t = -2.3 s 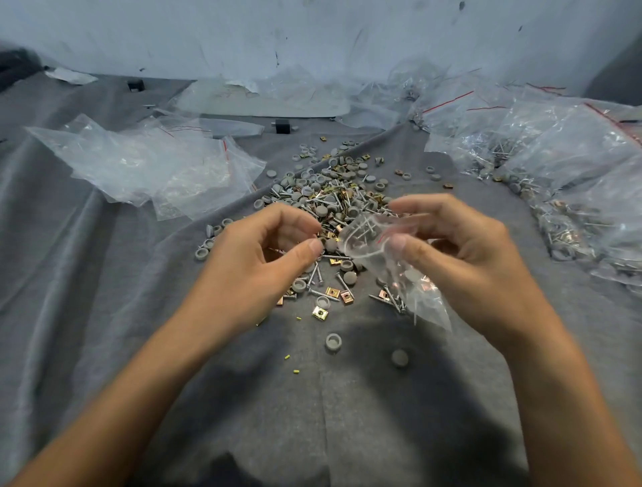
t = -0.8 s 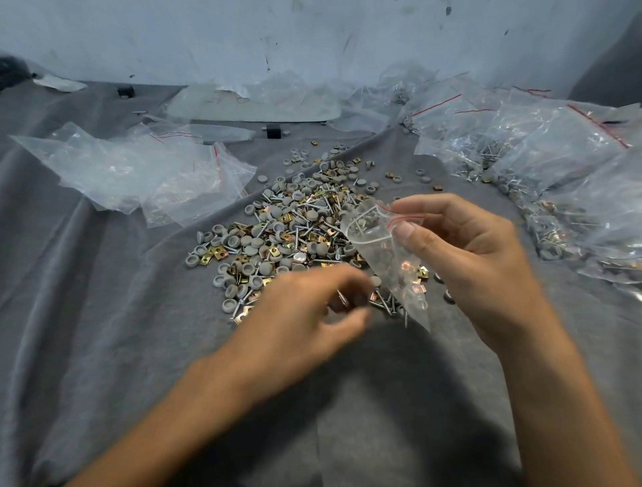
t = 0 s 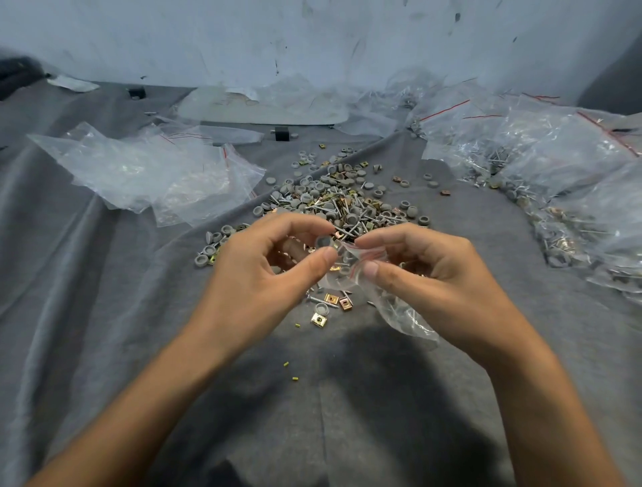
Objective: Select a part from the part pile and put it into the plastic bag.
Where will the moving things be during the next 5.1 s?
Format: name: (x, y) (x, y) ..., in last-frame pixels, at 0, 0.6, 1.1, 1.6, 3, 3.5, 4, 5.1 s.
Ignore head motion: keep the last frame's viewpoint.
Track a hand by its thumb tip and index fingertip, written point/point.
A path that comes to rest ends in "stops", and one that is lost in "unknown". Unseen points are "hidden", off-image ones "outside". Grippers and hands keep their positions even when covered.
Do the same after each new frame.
clear zip bag with parts: (386, 293) (391, 281) (395, 280) (392, 281) (393, 286) (393, 288) (389, 288) (384, 296)
square brass nuts: (338, 301) (338, 301) (344, 308) (349, 315) hidden hidden hidden hidden
square brass nuts: (251, 318) (251, 318) (251, 318) (251, 318) (251, 318) (257, 316) (279, 291) (331, 261)
left hand: (336, 255)/(335, 231) (342, 287)/(337, 280) (353, 298)/(341, 293) (354, 315)/(351, 306) (257, 230)/(258, 222) (274, 320)/(257, 299) (289, 301)/(286, 297) (327, 260)/(341, 255)
right hand: (363, 270)/(357, 248) (383, 251)/(378, 231) (383, 250)/(376, 230) (382, 251)/(377, 230) (379, 258)/(372, 239) (378, 257)/(372, 236) (374, 261)/(367, 241) (362, 270)/(352, 250)

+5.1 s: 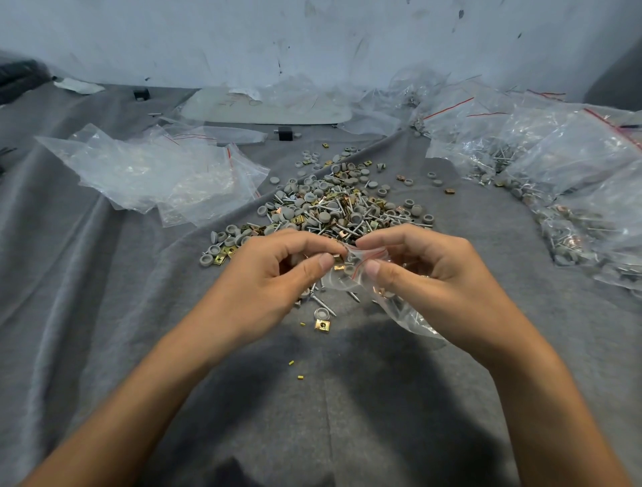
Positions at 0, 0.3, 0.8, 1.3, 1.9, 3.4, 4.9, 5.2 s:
clear zip bag with parts: (389, 294) (388, 295) (387, 292) (386, 291) (400, 277) (415, 255) (425, 252) (419, 255)
square brass nuts: hidden hidden (283, 308) (294, 312) (299, 319) hidden hidden hidden
left hand: (332, 259)/(346, 253) (329, 266)/(341, 243) (284, 313)/(277, 311) (297, 309)/(287, 303) (296, 312)/(288, 309) (280, 225)/(284, 214) (282, 301)/(270, 301) (287, 306)/(271, 308)
right hand: (367, 268)/(357, 249) (365, 269)/(357, 250) (370, 266)/(362, 247) (370, 264)/(362, 246) (404, 252)/(392, 229) (445, 220)/(441, 192) (453, 201)/(451, 188) (447, 204)/(446, 191)

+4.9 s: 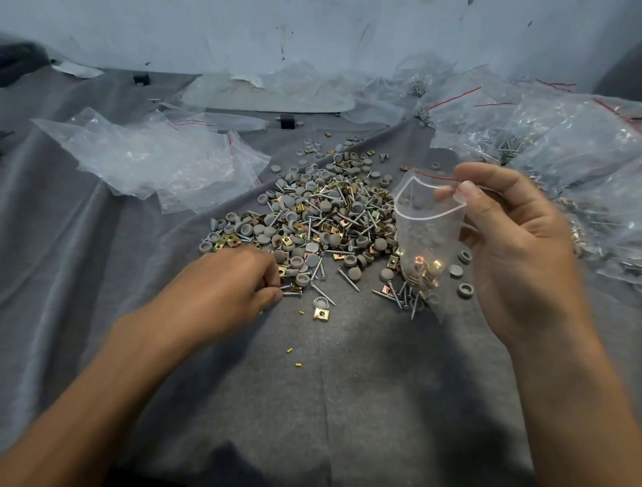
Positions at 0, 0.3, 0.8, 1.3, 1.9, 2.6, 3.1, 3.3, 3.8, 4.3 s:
clear zip bag with parts: (427, 241) (421, 244) (407, 249) (375, 275) (401, 252) (409, 251) (410, 251) (408, 252) (397, 257) (387, 264)
silver screws: (289, 292) (291, 296) (298, 303) (323, 256) hidden hidden hidden hidden hidden hidden
silver screws: (323, 294) (323, 294) (323, 294) (323, 294) (323, 294) (332, 287) (338, 281) (338, 288) hidden hidden
left hand: (281, 289)/(269, 290) (286, 294)/(270, 296) (284, 307)/(276, 305) (322, 263)/(314, 264) (291, 215)/(295, 217) (337, 280)/(318, 265) (343, 278)/(334, 275) (340, 285)/(323, 286) (313, 284)/(304, 288) (319, 208)/(316, 219)
right hand: (458, 190)/(456, 176) (451, 193)/(450, 179) (438, 202)/(430, 186) (369, 243)/(359, 228) (426, 204)/(419, 189) (437, 201)/(433, 185) (438, 200)/(431, 187) (437, 201)/(430, 188) (421, 208)/(414, 195) (397, 220)/(388, 207)

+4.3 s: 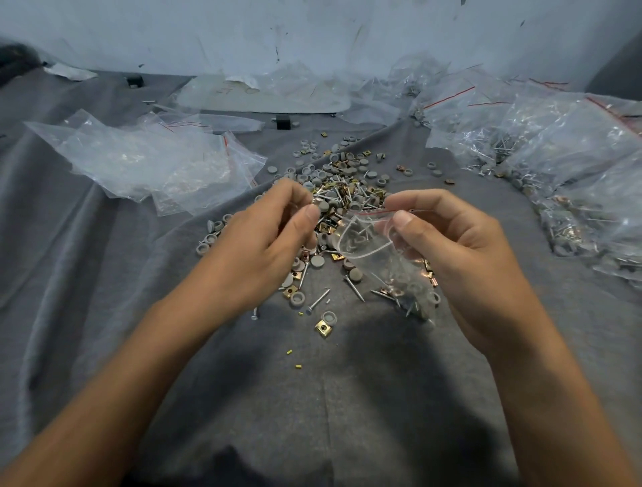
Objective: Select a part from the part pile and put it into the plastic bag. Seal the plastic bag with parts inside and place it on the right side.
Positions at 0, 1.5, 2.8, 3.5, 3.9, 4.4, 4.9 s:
clear zip bag with parts: (386, 263) (397, 253) (400, 254) (393, 252) (397, 251) (374, 234) (380, 246)
left hand: (317, 209)/(314, 219) (320, 294)/(305, 303) (356, 262)/(352, 263) (326, 201)/(359, 179) (385, 218)/(400, 208) (372, 185)/(373, 194) (383, 194)/(387, 201)
right hand: (395, 219)/(386, 207) (420, 206)/(410, 194) (423, 207)/(414, 195) (424, 204)/(407, 189) (429, 199)/(417, 184) (450, 175)/(412, 166) (384, 211)/(388, 213)

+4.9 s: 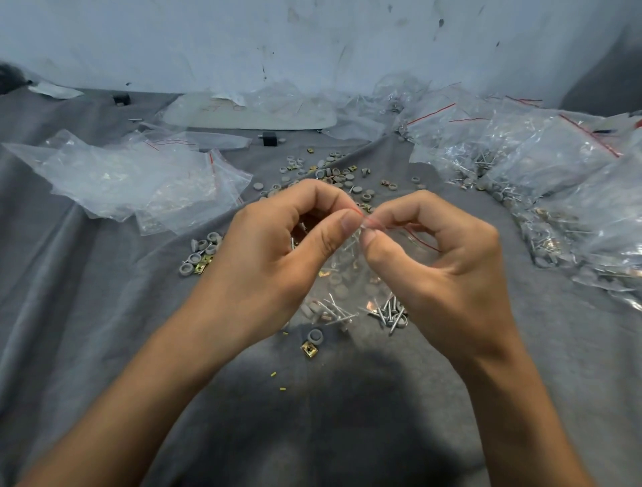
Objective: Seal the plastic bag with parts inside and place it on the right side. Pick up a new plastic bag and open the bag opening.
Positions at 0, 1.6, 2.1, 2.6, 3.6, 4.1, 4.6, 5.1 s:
clear zip bag with parts: (351, 273) (329, 230) (428, 170) (553, 161) stops
clear zip bag: hidden hidden hidden hidden (161, 183) (305, 250) (289, 251) (284, 238)
left hand: (359, 216)/(364, 224) (288, 163)/(287, 177) unknown
right hand: (362, 233)/(366, 234) (373, 258)/(376, 242) (472, 161)/(464, 169) (484, 200)/(482, 182) (352, 248)/(341, 243) (338, 223)/(333, 232) (369, 195)/(330, 223) (349, 248)/(357, 229)

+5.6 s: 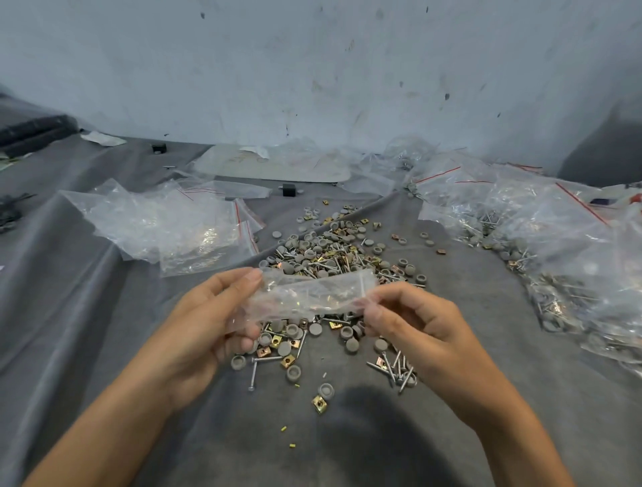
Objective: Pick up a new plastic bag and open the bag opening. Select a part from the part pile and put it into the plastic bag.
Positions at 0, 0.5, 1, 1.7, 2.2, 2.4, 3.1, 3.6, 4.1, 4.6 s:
clear zip bag: (309, 297) (345, 313) (401, 312) (471, 290) (458, 306) (431, 302) (369, 316) (362, 319) (363, 321) (356, 324)
bunch of silver screws: (393, 371) (393, 371) (393, 371) (414, 351) (386, 350) (349, 349) (305, 296) (332, 317) (335, 314) hidden
left hand: (263, 276)/(264, 273) (312, 308)/(310, 328) (352, 338)/(354, 374) (424, 358)/(404, 343) (391, 353)/(379, 337) (354, 352)/(342, 345) (308, 306)/(307, 303) (331, 326)/(334, 315) (330, 322)/(325, 301) (333, 302)/(323, 307)
right hand: (365, 314)/(355, 309) (407, 279)/(396, 291) (449, 269)/(461, 244) (511, 249)/(518, 240) (487, 259)/(494, 248) (433, 279)/(436, 262) (366, 316)/(361, 295) (360, 317)/(355, 300) (357, 318)/(353, 301) (351, 321)/(348, 303)

